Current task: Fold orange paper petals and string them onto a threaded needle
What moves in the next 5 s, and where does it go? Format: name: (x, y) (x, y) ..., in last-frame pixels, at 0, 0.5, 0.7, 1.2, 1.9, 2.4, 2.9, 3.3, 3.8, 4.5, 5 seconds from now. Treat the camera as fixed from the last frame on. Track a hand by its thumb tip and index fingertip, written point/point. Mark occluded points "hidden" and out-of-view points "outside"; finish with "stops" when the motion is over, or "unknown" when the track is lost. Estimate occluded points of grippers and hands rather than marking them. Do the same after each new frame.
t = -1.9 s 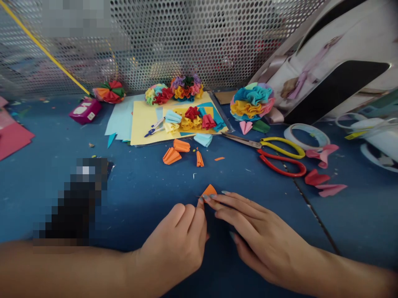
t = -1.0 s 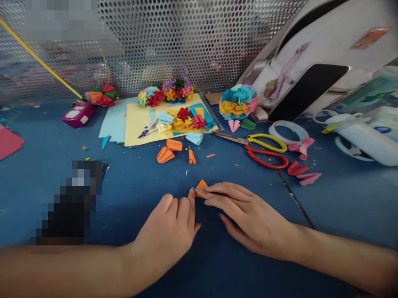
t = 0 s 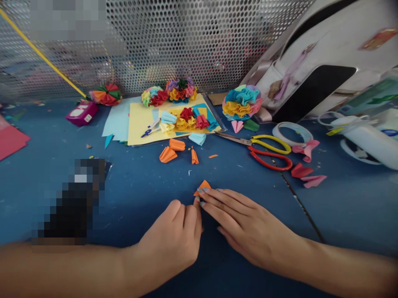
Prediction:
folded orange paper petal: (203, 188) (203, 188) (203, 188) (204, 189) (204, 189) (204, 189) (204, 189) (204, 192) (205, 196) stops
left hand: (196, 221)/(201, 203) (198, 221)/(202, 201) (198, 221)/(201, 202) (202, 223)/(201, 202) (191, 217)/(195, 198) (186, 204)/(194, 198) (187, 194)/(185, 195) (192, 197)/(186, 202) (193, 196)/(196, 197) (193, 196)/(193, 201) (195, 197)/(194, 200)
right hand: (221, 222)/(199, 203) (224, 220)/(202, 203) (228, 220)/(202, 204) (231, 220)/(202, 208) (230, 220)/(204, 210) (226, 214)/(210, 210) (227, 213)/(211, 212) (229, 212)/(212, 211) (230, 220)/(212, 217) (228, 226)/(208, 217) (233, 227)/(213, 222)

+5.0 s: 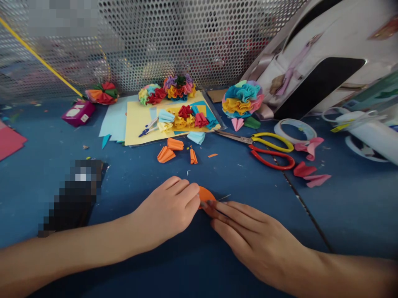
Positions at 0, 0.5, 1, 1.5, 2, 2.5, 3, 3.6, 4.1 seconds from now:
folded orange paper petal: (206, 196) (205, 197) (206, 199) (209, 209) (206, 208) (211, 211) (212, 217) (218, 215) (218, 220)
threaded sewing needle: (225, 197) (222, 197) (221, 198) (225, 179) (220, 201) (220, 200) (220, 205) (224, 209) (225, 210)
left hand: (193, 198)/(192, 201) (191, 196)/(191, 202) (197, 198)/(204, 192) (198, 204)/(198, 206) (204, 200)/(209, 203) (211, 201)/(218, 203) (212, 205)/(218, 210) (218, 210)/(220, 218) (223, 213)/(222, 214)
right hand: (232, 230)/(212, 223) (229, 228)/(209, 222) (223, 198)/(218, 195) (239, 171)/(235, 174) (236, 197)/(224, 197) (233, 198)/(224, 201) (231, 208)/(224, 211) (231, 208)/(230, 216) (232, 211)/(227, 211)

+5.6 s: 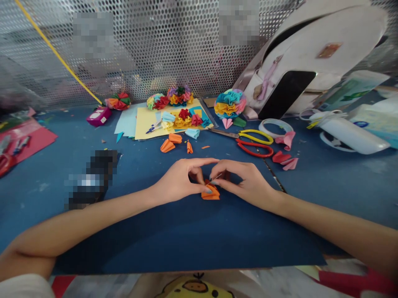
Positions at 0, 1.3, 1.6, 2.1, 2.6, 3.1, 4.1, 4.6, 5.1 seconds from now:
folded orange paper petal: (211, 193) (211, 192) (209, 191) (210, 190) (209, 194) (208, 197) (194, 171) (190, 168) (188, 169)
threaded sewing needle: (210, 182) (213, 179) (211, 180) (210, 179) (210, 180) (211, 181) (206, 169) (195, 164) (193, 163)
left hand: (213, 191)/(220, 161) (212, 187)/(217, 164) (212, 188)/(215, 167) (209, 186)/(206, 180) (207, 183)/(208, 186) (210, 186)/(207, 187) (191, 167)/(201, 159) (186, 167)/(193, 157) (187, 163)/(191, 165)
right hand: (213, 178)/(212, 180) (214, 179)/(212, 181) (215, 177)/(211, 181) (216, 175)/(211, 181) (217, 176)/(211, 181) (217, 177)/(210, 182) (217, 169)/(211, 173) (198, 163)/(201, 168) (197, 161)/(196, 164)

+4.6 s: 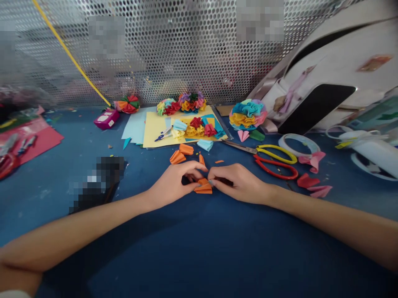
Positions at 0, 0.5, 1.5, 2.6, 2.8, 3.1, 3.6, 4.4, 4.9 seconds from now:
folded orange paper petal: (203, 186) (202, 188) (212, 195) (208, 198) (209, 197) (209, 197) (206, 202) (203, 203) (206, 205)
left hand: (199, 185)/(208, 174) (201, 181)/(205, 184) (209, 188)/(205, 184) (209, 191)/(205, 182) (209, 190)/(206, 175) (207, 188)/(211, 174) (209, 192)/(207, 172) (212, 198)/(206, 176) (212, 198)/(217, 164)
right hand: (213, 182)/(217, 188) (212, 179)/(211, 183) (212, 182)/(214, 188) (214, 185)/(214, 190) (212, 183)/(213, 187) (214, 179)/(211, 182) (216, 176)/(210, 179) (212, 185)/(209, 189) (207, 194)/(206, 196)

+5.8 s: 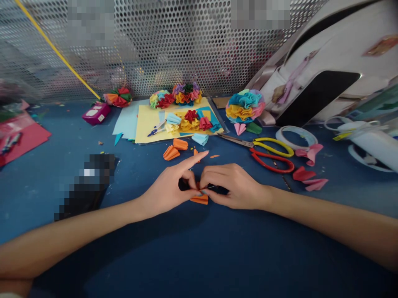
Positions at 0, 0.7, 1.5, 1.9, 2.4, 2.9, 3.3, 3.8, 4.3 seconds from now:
folded orange paper petal: (200, 197) (198, 196) (198, 196) (199, 195) (200, 195) (199, 193) (200, 191) (201, 193) (201, 185)
left hand: (201, 193)/(207, 153) (199, 191)/(209, 157) (200, 193)/(212, 162) (200, 190)/(211, 165) (200, 193)/(212, 170) (199, 185)/(211, 168) (200, 194)/(211, 171) (198, 191)/(208, 172) (196, 186)/(200, 174)
right hand: (203, 188)/(205, 192) (204, 185)/(207, 191) (204, 187)/(204, 192) (205, 187)/(208, 191) (204, 186)/(208, 193) (205, 188)/(209, 192) (207, 190)/(214, 197) (203, 189)/(208, 194) (210, 178)/(228, 186)

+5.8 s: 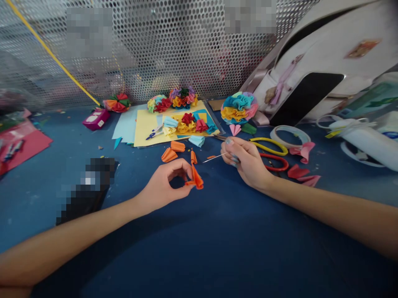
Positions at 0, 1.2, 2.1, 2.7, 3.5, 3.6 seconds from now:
folded orange paper petal: (197, 179) (201, 185) (199, 184) (199, 186) (196, 187) (196, 187)
threaded sewing needle: (213, 158) (209, 174) (202, 180) (202, 178) (196, 175) (195, 175)
left hand: (193, 186)/(191, 181) (194, 182)/(196, 181) (194, 180)/(200, 182) (196, 180)/(200, 182) (198, 180)/(201, 180) (198, 180)/(200, 179)
right hand: (225, 140)/(236, 157) (215, 156)/(232, 170) (203, 178)/(220, 182) (206, 172)/(220, 177) (206, 173)/(204, 176) (206, 173)/(204, 176)

